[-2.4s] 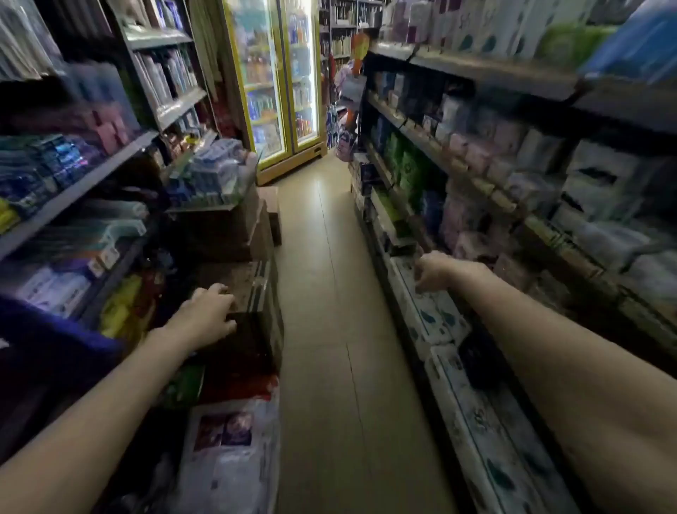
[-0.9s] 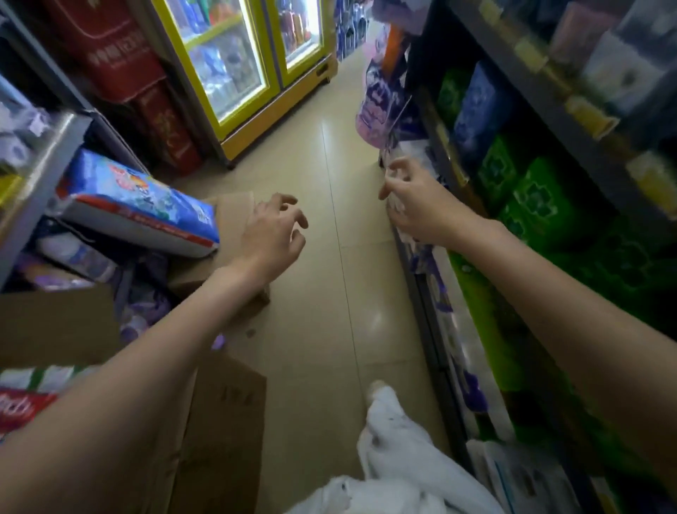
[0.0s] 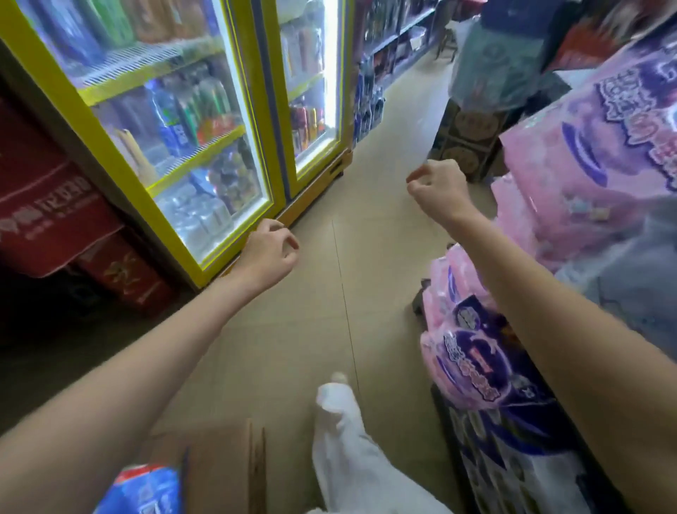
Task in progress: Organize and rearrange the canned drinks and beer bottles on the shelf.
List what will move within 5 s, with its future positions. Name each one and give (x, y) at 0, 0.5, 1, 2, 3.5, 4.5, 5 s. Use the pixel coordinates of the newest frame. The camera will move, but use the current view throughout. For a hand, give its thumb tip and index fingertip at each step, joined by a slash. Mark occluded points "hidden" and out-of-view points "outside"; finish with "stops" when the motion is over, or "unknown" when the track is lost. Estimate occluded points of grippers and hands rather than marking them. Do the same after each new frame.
left hand: (291, 248)/(295, 243) (331, 73)/(328, 82) (497, 33)/(500, 40) outside outside outside outside
right hand: (414, 178)/(405, 178) (409, 79)/(408, 83) (586, 22)/(593, 30) outside outside outside outside

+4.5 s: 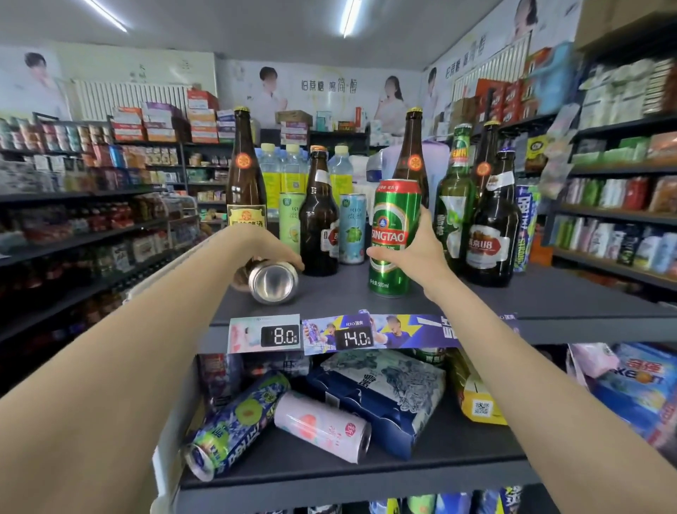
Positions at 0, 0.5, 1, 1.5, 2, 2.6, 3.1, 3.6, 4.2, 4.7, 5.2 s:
tall green Tsingtao can: (394, 237) (442, 245) (583, 427) (500, 401) (473, 389) (493, 390) (493, 390) (493, 390) (476, 391) stops
tall green Tsingtao can: (269, 279) (286, 267) (441, 414) (408, 433) (407, 451) (470, 441) (515, 433) (522, 396) (494, 381) (514, 394) (514, 394)
yellow drink carton: (476, 390) (476, 390) (476, 390) (476, 390) (476, 390) (515, 385) (521, 377) (551, 382) stops
left hand: (306, 264)/(273, 268) (301, 284)/(308, 267) (449, 485)/(440, 401) (435, 473)/(397, 425) (426, 498)/(403, 435) (497, 482)/(461, 421) (544, 474)/(503, 410) (554, 425)/(502, 379) (470, 422)/(438, 399) (473, 453)/(471, 422) (452, 264)/(443, 250)
right hand: (365, 252)/(405, 204) (405, 266)/(441, 218) (544, 474)/(537, 362) (467, 422)/(484, 376) (448, 414)/(473, 369) (547, 405)/(566, 386) (569, 392)/(556, 366) (556, 457)/(536, 401) (490, 435)/(508, 402) (560, 436)/(565, 391) (520, 242)/(545, 216)

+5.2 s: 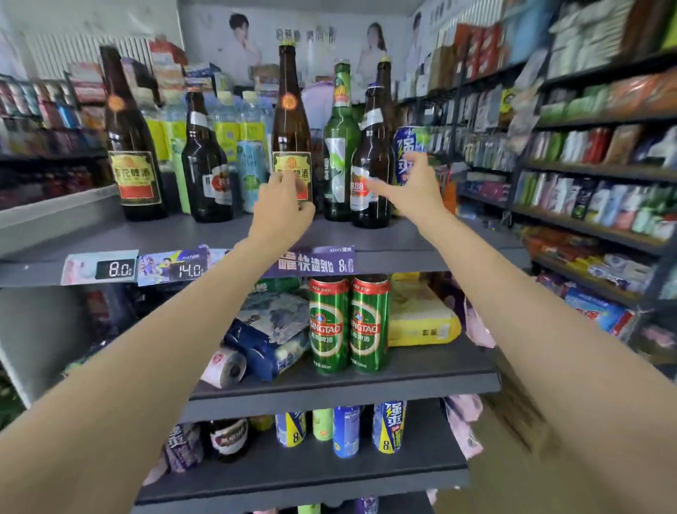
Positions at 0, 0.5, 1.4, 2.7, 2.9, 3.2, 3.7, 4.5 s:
brown beer bottle with blue cap: (371, 164) (371, 162) outside outside outside outside outside outside
left hand: (303, 201)/(300, 189) (314, 210)/(314, 204) outside outside outside outside outside outside
right hand: (366, 177)/(403, 153) (352, 173)/(391, 140) outside outside outside outside outside outside

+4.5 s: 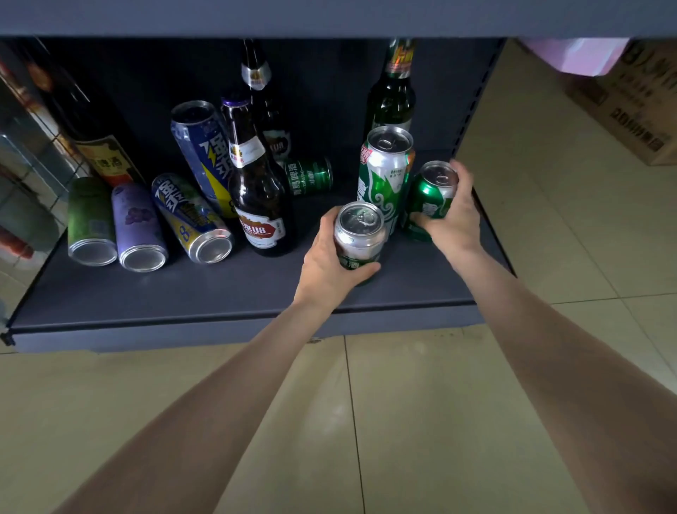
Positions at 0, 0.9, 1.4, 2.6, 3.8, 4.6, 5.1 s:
short silver and green beer can: (359, 240) hidden outside outside outside stops
short green beer can: (431, 198) hidden outside outside stops
brown beer bottle with blue cap: hidden outside outside outside outside (252, 130) (309, 208)

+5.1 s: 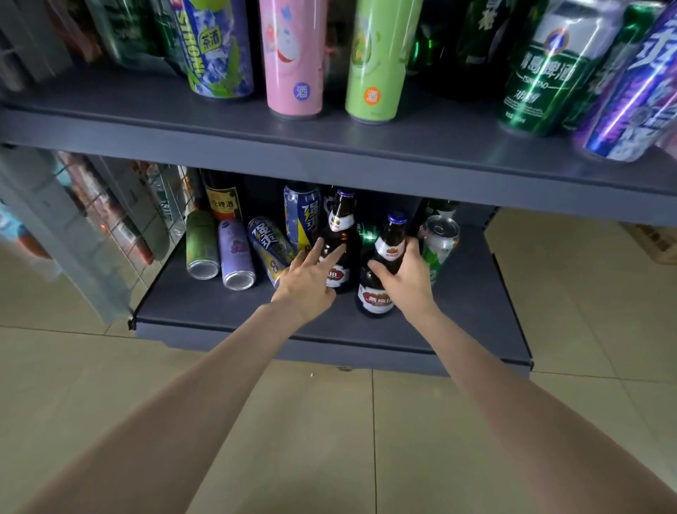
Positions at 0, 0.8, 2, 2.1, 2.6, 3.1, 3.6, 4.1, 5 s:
brown beer bottle with blue cap: (382, 269) (388, 257) stops
tall green beer bottle: (484, 30) (484, 30) outside outside outside (551, 301) (493, 254) (485, 234) (477, 203)
left hand: (327, 284)/(342, 238) (337, 269)/(360, 237) (381, 108)/(413, 11) (380, 109)/(412, 11) (379, 109)/(403, 40) (393, 312)/(405, 275) (378, 305)/(384, 278) (383, 282)/(398, 252) (373, 279)/(398, 249)
right hand: (371, 261)/(392, 245) (444, 271)/(460, 238) outside outside outside (514, 355)/(573, 281) (465, 267)/(506, 248) (444, 274)/(480, 257) (453, 235)/(475, 226)

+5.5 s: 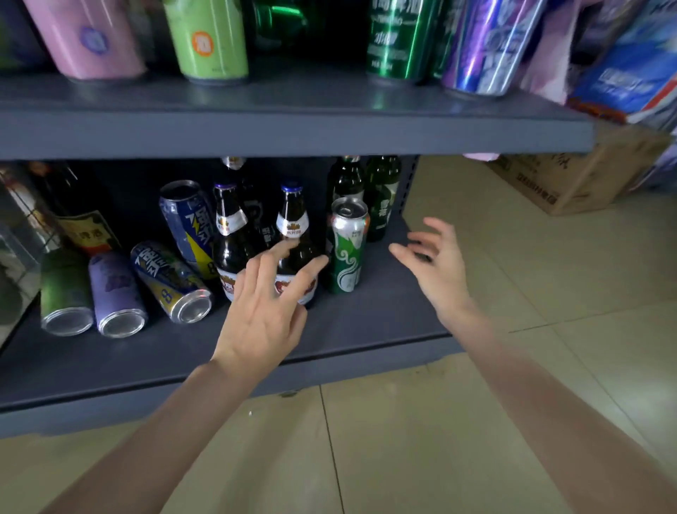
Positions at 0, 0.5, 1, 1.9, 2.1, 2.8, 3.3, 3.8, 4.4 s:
short silver and green beer can: (403, 30) (403, 30) (314, 25) (290, 11) (290, 11) (290, 11) (290, 11) hidden hidden
tall green beer bottle: outside outside outside outside outside hidden (409, 262) (404, 235) (399, 224)
left hand: (289, 293)/(317, 251) (228, 42)/outside (220, 57)/outside (224, 63)/outside (216, 49)/outside (296, 233)/(329, 190) (290, 284)/(306, 239) (292, 281)/(307, 248) (293, 281)/(308, 249)
right hand: (391, 248)/(421, 219) outside outside outside outside (479, 128)/outside (376, 300)/(412, 247) (369, 261)/(420, 229) (369, 286)/(401, 269)

